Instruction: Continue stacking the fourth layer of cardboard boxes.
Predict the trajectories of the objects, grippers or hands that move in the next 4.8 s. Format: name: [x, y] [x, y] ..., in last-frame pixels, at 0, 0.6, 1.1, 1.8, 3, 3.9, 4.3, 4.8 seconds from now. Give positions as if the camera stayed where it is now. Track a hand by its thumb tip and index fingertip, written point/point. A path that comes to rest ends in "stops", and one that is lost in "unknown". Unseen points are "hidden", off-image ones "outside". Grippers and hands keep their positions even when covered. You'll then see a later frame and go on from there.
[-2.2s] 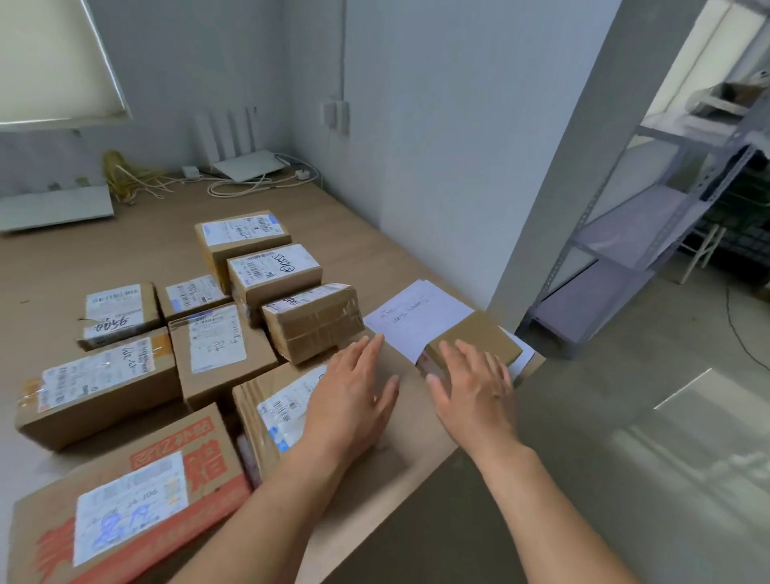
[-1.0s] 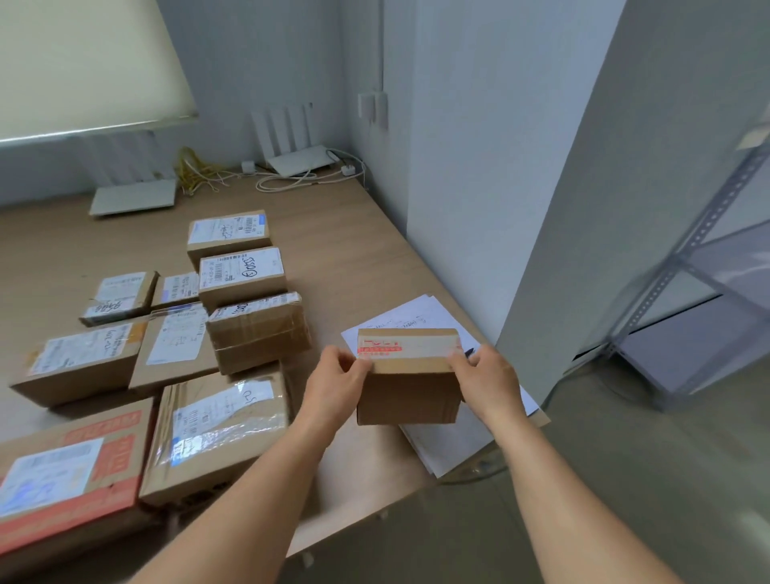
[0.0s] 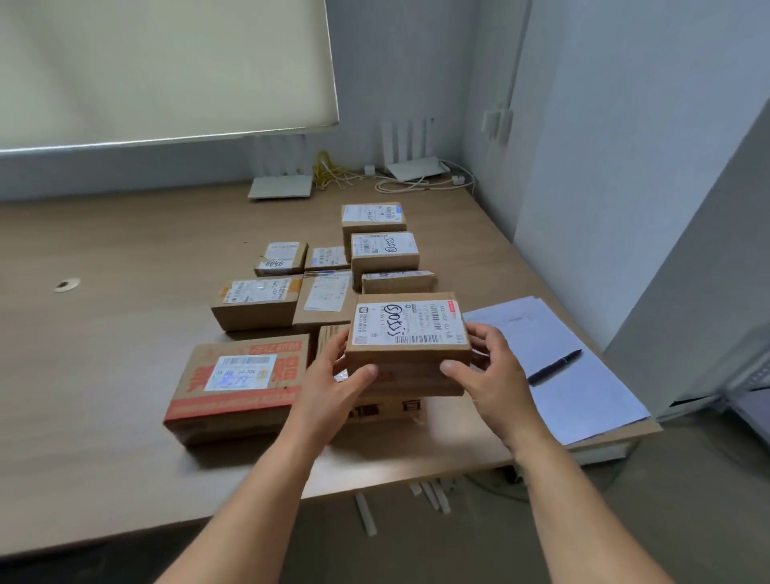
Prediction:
small cardboard box with red-marked white label: [408, 342] [96, 404] outside outside outside outside outside outside
left hand: [377, 362]/[364, 321] [29, 450]/[12, 402] outside outside outside outside outside outside
right hand: [442, 360]/[458, 323] [133, 431]/[146, 368] outside outside outside outside outside outside

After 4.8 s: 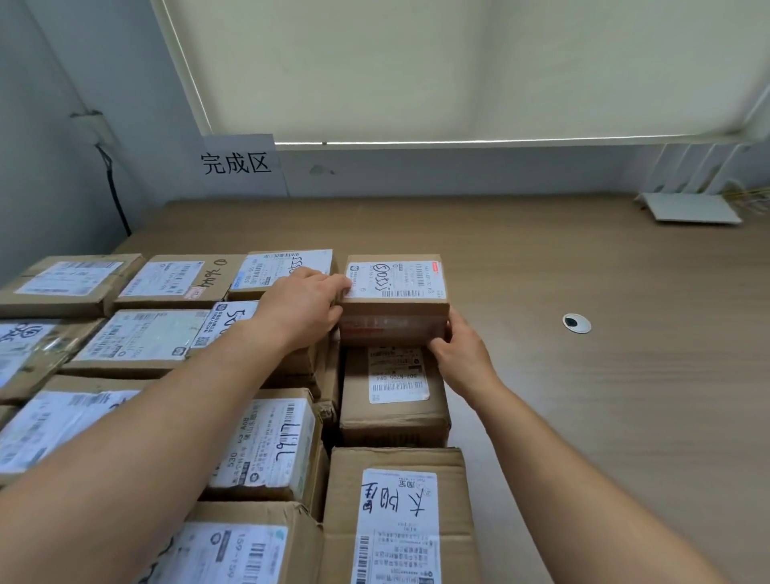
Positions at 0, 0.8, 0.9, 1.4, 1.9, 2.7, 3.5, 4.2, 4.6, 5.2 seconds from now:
left hand: [342, 299]/[350, 274] [481, 332]/[467, 287] [549, 388]/[518, 345] outside outside outside outside outside outside outside
right hand: [435, 340]/[428, 305] [566, 354]/[566, 304] [616, 398]/[612, 342] outside outside outside outside outside outside outside

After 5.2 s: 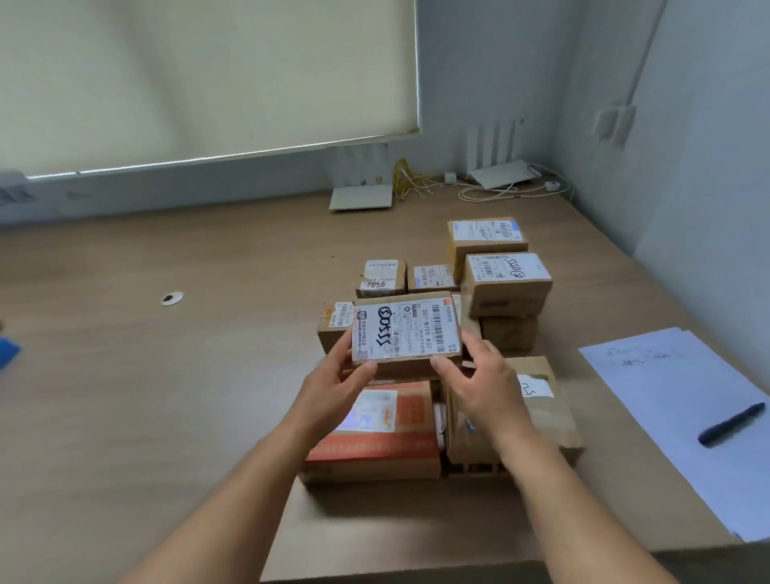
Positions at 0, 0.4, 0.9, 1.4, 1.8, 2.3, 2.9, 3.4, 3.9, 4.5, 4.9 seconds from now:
small taped cardboard box with white label: [405, 335] [250, 365] [33, 432] outside outside outside outside outside stops
left hand: [375, 361]/[366, 318] [198, 406]/[189, 359] outside outside outside outside outside outside outside outside outside
right hand: [434, 355]/[447, 321] [263, 388]/[283, 343] [18, 467]/[43, 417] outside outside outside outside outside outside outside outside

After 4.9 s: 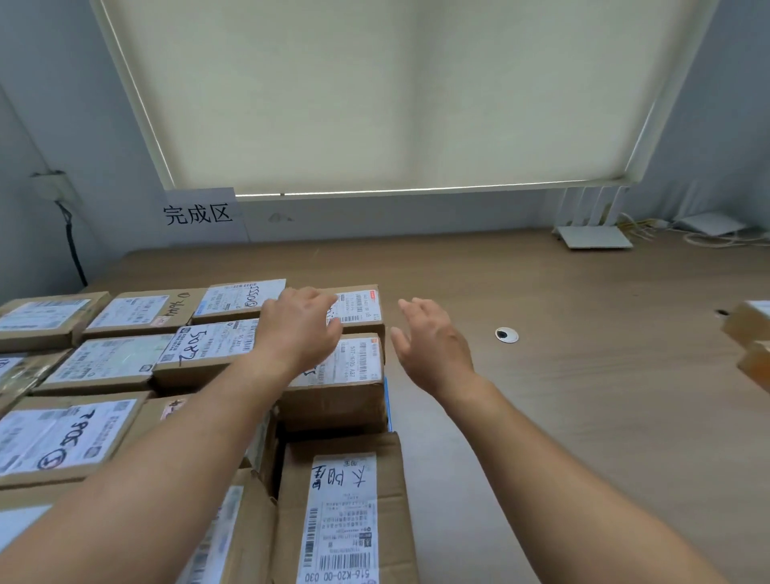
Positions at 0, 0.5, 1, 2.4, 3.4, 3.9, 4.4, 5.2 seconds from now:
left hand: [336, 311]/[334, 287] [497, 391]/[467, 376] outside/[763, 494] outside outside outside outside outside
right hand: [399, 321]/[404, 296] [532, 402]/[539, 361] outside outside outside outside outside outside

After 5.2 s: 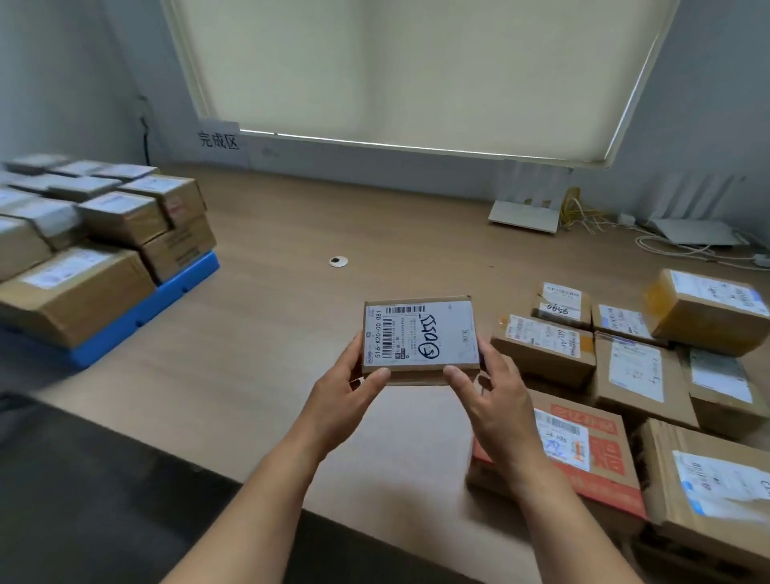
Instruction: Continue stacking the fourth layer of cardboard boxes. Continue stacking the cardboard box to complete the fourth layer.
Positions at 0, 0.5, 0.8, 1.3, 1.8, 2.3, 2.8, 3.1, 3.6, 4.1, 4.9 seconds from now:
small cardboard box with circled handwriting on label: [420, 340] [261, 336] [190, 312] [118, 261] [73, 231] [87, 229] stops
left hand: [384, 371]/[378, 322] [215, 367]/[195, 323] [143, 331]/[128, 294] [66, 264]/[61, 235] [22, 226]/[27, 204] [36, 226]/[49, 205] [27, 214]/[49, 199] [27, 209]/[56, 205] [106, 290]/[122, 276] [188, 390]/[208, 339] [461, 452]/[473, 391]
right hand: [448, 366]/[469, 327] [276, 359]/[294, 321] [209, 328]/[220, 296] [138, 274]/[152, 250] [70, 240]/[99, 224] [72, 235]/[100, 222] [83, 239]/[107, 220] [100, 234]/[120, 218] [133, 289]/[163, 282] [225, 427]/[256, 396] [488, 492]/[540, 479]

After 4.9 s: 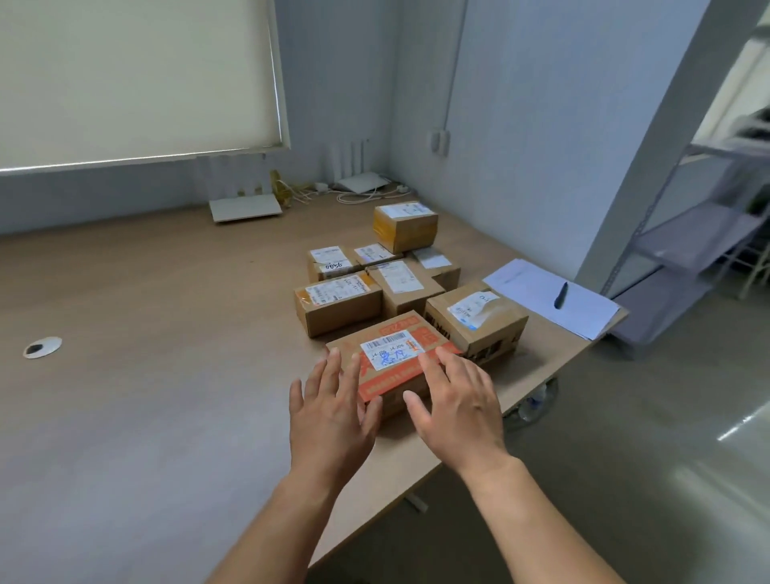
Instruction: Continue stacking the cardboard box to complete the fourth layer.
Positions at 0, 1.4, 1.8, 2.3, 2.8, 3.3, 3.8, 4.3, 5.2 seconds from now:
small cardboard box with blue-and-white label: [405, 225] [405, 225] [405, 226] [394, 225] [349, 258] [178, 356] outside outside hidden
left hand: [380, 387]/[354, 342] [402, 217]/[387, 219] [404, 225]/[394, 214] [403, 229]/[390, 207] [363, 269]/[334, 237] [179, 401]/[98, 366] outside unknown
right hand: [408, 400]/[427, 363] [429, 211]/[438, 212] [431, 218]/[425, 217] [424, 228]/[419, 211] [386, 256]/[377, 228] [244, 355]/[220, 305] outside outside unknown

